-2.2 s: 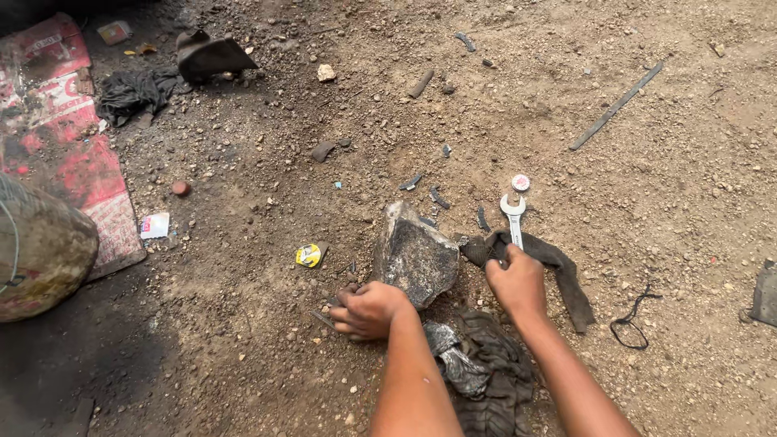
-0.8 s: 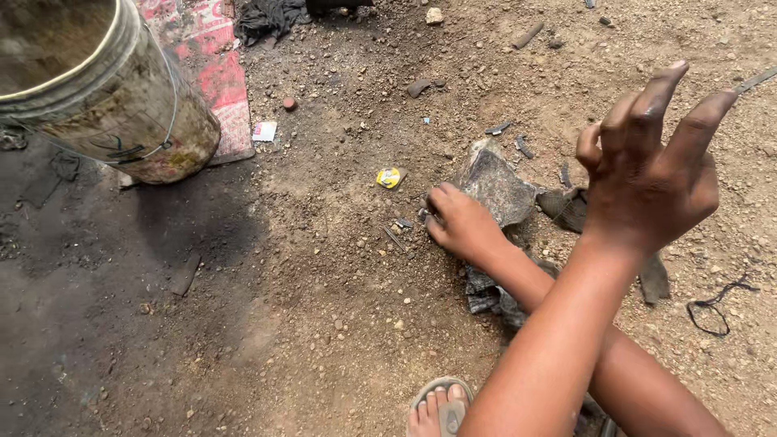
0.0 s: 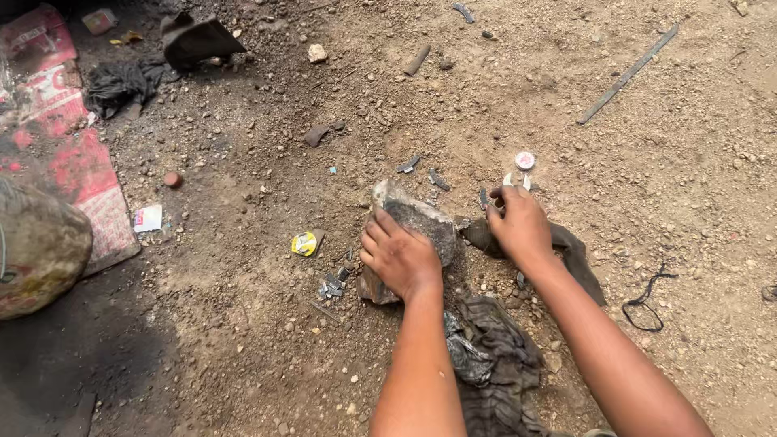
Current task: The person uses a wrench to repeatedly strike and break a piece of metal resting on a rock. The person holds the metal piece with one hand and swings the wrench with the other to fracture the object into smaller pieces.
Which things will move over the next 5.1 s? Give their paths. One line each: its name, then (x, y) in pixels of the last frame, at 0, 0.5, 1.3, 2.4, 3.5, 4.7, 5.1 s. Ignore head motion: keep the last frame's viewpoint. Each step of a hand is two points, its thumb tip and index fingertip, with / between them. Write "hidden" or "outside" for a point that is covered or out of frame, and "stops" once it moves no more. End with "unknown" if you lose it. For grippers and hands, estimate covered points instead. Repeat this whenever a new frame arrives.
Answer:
silver open-end wrench: (518, 225) (518, 225) (518, 225) (498, 264) (541, 252) stops
small curved dark metal piece: (438, 180) (449, 186) (426, 235) (407, 287) hidden hidden hidden
left hand: (404, 228)/(376, 208) (410, 228)/(382, 207) (410, 243)/(388, 232) (283, 241)/(290, 240) (420, 241)/(388, 216) (499, 204)/(500, 198) (489, 207)/(491, 197)
right hand: (492, 205)/(496, 193) (456, 196)/(460, 186) (438, 227)/(446, 202) (515, 311)/(503, 316) (541, 273)/(539, 277) (544, 261)/(542, 284) (545, 261)/(544, 286)

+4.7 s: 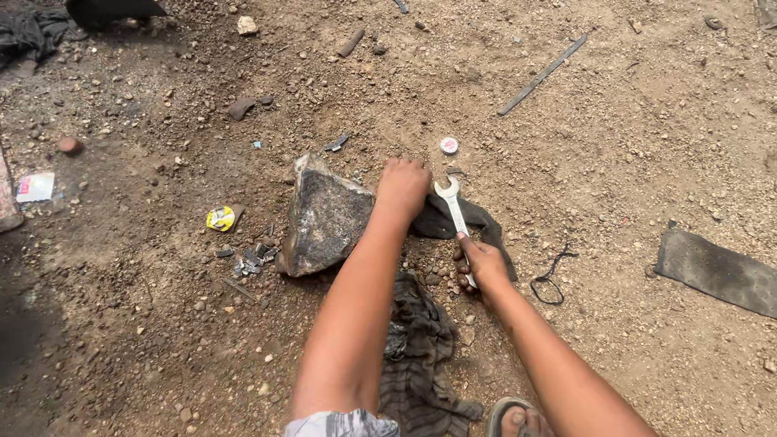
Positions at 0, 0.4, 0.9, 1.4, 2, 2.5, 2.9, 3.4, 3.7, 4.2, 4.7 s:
silver open-end wrench: (460, 228) (461, 226) (461, 223) (464, 223) (508, 189) (403, 157) (364, 223) (432, 210) (424, 219) (431, 209) (423, 221)
small dark metal strip: hidden hidden (367, 153) (342, 212) (309, 244) (309, 244) (309, 244) (309, 244) (309, 244) (127, 266) (256, 243)
left hand: (418, 184)/(419, 178) (409, 186)/(410, 177) (371, 167)/(367, 154) (337, 208)/(338, 202) (193, 221)/(187, 211) (177, 247)/(171, 238) (194, 244)/(187, 234) (234, 261)/(232, 253) (215, 242)/(189, 220) (136, 253)/(123, 253) (313, 199)/(314, 200)
right hand: (460, 234)/(459, 256) (460, 233)/(460, 257) (459, 231)/(461, 257) (464, 230)/(460, 251) (448, 224)/(432, 217) (410, 219)/(401, 229) (373, 249)/(384, 258) (430, 222)/(437, 236) (424, 231)/(431, 238) (436, 222)/(431, 230) (431, 232)/(428, 236)

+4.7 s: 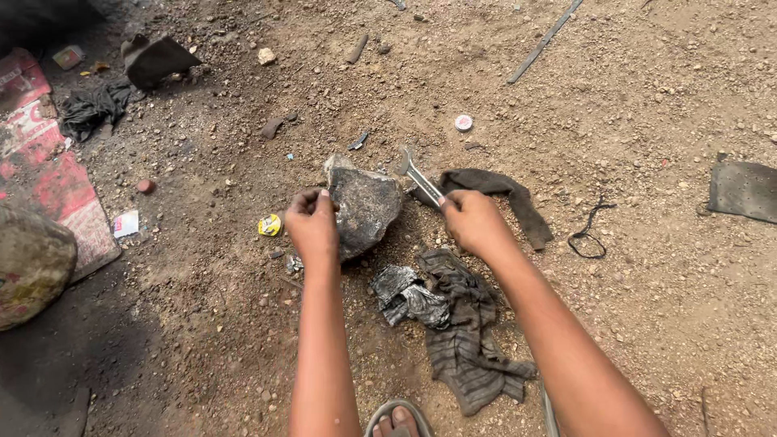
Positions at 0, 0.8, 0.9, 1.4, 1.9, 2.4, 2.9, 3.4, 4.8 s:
silver open-end wrench: (435, 197) (438, 207) (438, 207) (438, 207) (438, 207) (430, 207) (412, 195) (409, 146) (446, 202)
small dark metal strip: (269, 227) (440, 172) (437, 173) (436, 177) (368, 196) (346, 202) (345, 202) (353, 206) hidden
left hand: (329, 191)/(330, 192) (427, 184)/(420, 191) (427, 184)/(421, 191) (430, 189)/(423, 195) (385, 193)/(383, 199) (344, 206)/(334, 215) (349, 198)/(335, 210) (290, 189)/(295, 202) (317, 229)/(312, 200)
right hand: (444, 207)/(443, 212) (435, 186)/(443, 182) (437, 184)/(443, 181) (442, 183)/(448, 170) (457, 192)/(454, 185) (444, 236)/(453, 216) (429, 220)/(418, 209) (439, 195)/(434, 171) (435, 213)/(426, 215)

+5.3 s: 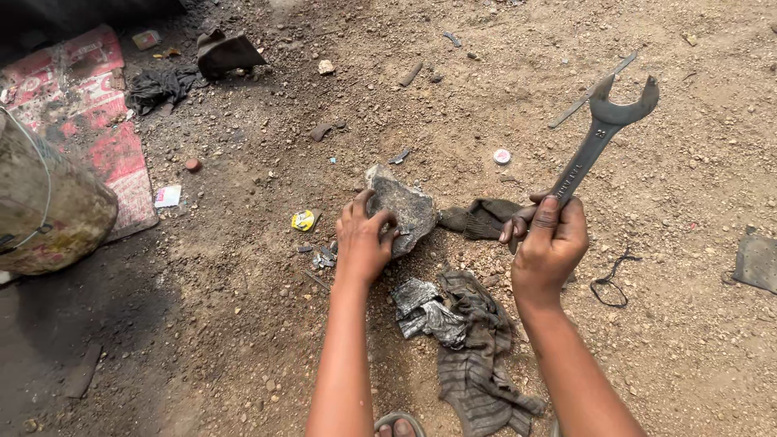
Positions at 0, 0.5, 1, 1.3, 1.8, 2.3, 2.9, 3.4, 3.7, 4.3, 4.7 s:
silver open-end wrench: (575, 172) (553, 157) (425, 239) (459, 188) (524, 213) (510, 224) (505, 216) (505, 216) (505, 216) (506, 221) (515, 235)
small dark metal strip: (402, 231) (394, 209) hidden hidden hidden hidden hidden (458, 193) (415, 195) (398, 212) (398, 212)
left hand: (395, 236)/(392, 226) (381, 201)/(369, 195) (254, 186)/(268, 171) (271, 212)/(281, 198) (394, 201)/(366, 191) (387, 186)/(367, 199) (387, 191)/(363, 199) (386, 193)/(365, 206) (380, 203)/(366, 202) (372, 202)/(368, 201) (397, 214)/(397, 204)
right hand: (545, 198)/(531, 204) (540, 182)/(524, 192) (434, 261)/(440, 271) (468, 217)/(472, 229) (538, 236)/(541, 227) (468, 210)/(477, 195) (443, 226)/(440, 199) (469, 197)/(473, 196) (411, 200)/(415, 199) (490, 230)/(510, 217) (518, 252)/(527, 251)

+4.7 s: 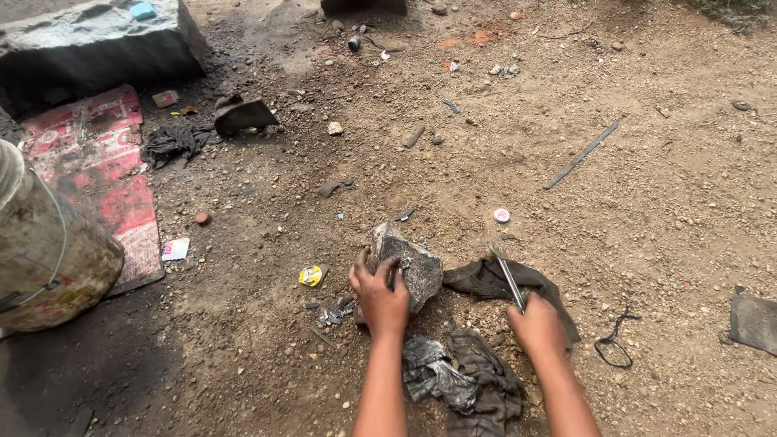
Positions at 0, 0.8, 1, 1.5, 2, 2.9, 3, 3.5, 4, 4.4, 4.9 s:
silver open-end wrench: (515, 293) (577, 211) (444, 305) (476, 276) (484, 277) (462, 291) (482, 294) (516, 268) stops
small dark metal strip: (404, 261) (404, 261) (404, 261) (404, 261) (390, 270) hidden hidden hidden hidden hidden hidden
left hand: (401, 273)/(401, 263) (323, 266)/(316, 255) (304, 268)/(303, 255) (384, 295)/(386, 272) (402, 274)/(400, 266) (351, 279)/(351, 271) (366, 278)/(365, 273) (371, 262)/(360, 270) stops
right hand: (518, 310)/(527, 309) (533, 265)/(527, 258) (454, 320)/(459, 328) (474, 297)/(477, 309) (477, 295)/(469, 311) (465, 304)/(470, 315) (486, 305)/(490, 317) (472, 248)/(474, 232) (417, 225)/(419, 217) (436, 251)/(424, 239) (436, 245)/(434, 236)

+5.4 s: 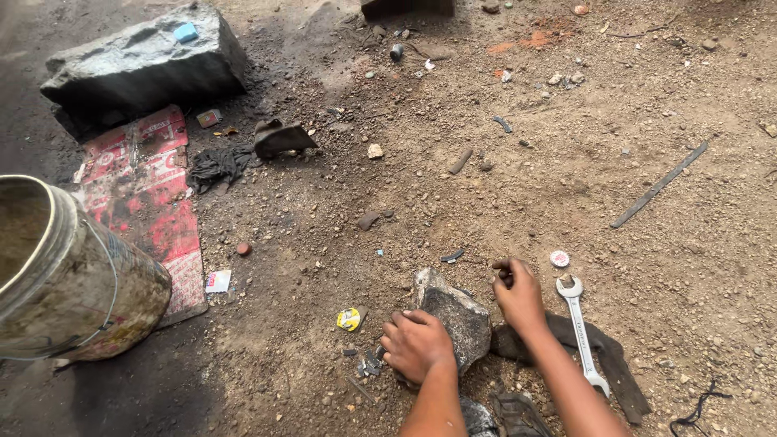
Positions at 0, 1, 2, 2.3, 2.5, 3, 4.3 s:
silver open-end wrench: (580, 334) (580, 334) (580, 334) (580, 334) (580, 334) (582, 345) (525, 332)
small blue-grey metal piece with clip: (453, 255) (451, 260) (463, 264) (471, 309) (459, 328) (456, 327) (441, 323)
left hand: (410, 312)/(399, 318) (410, 315)/(400, 320) (407, 311)/(397, 319) (407, 308)/(395, 313) (410, 306)/(403, 315) (450, 346)/(435, 324) (430, 335)/(434, 330)
right hand: (493, 277)/(495, 267) (476, 269)/(456, 252) (470, 273)/(475, 254) (482, 307)/(481, 301) (470, 317)/(472, 306) (580, 373)/(606, 353) (537, 369)/(532, 376)

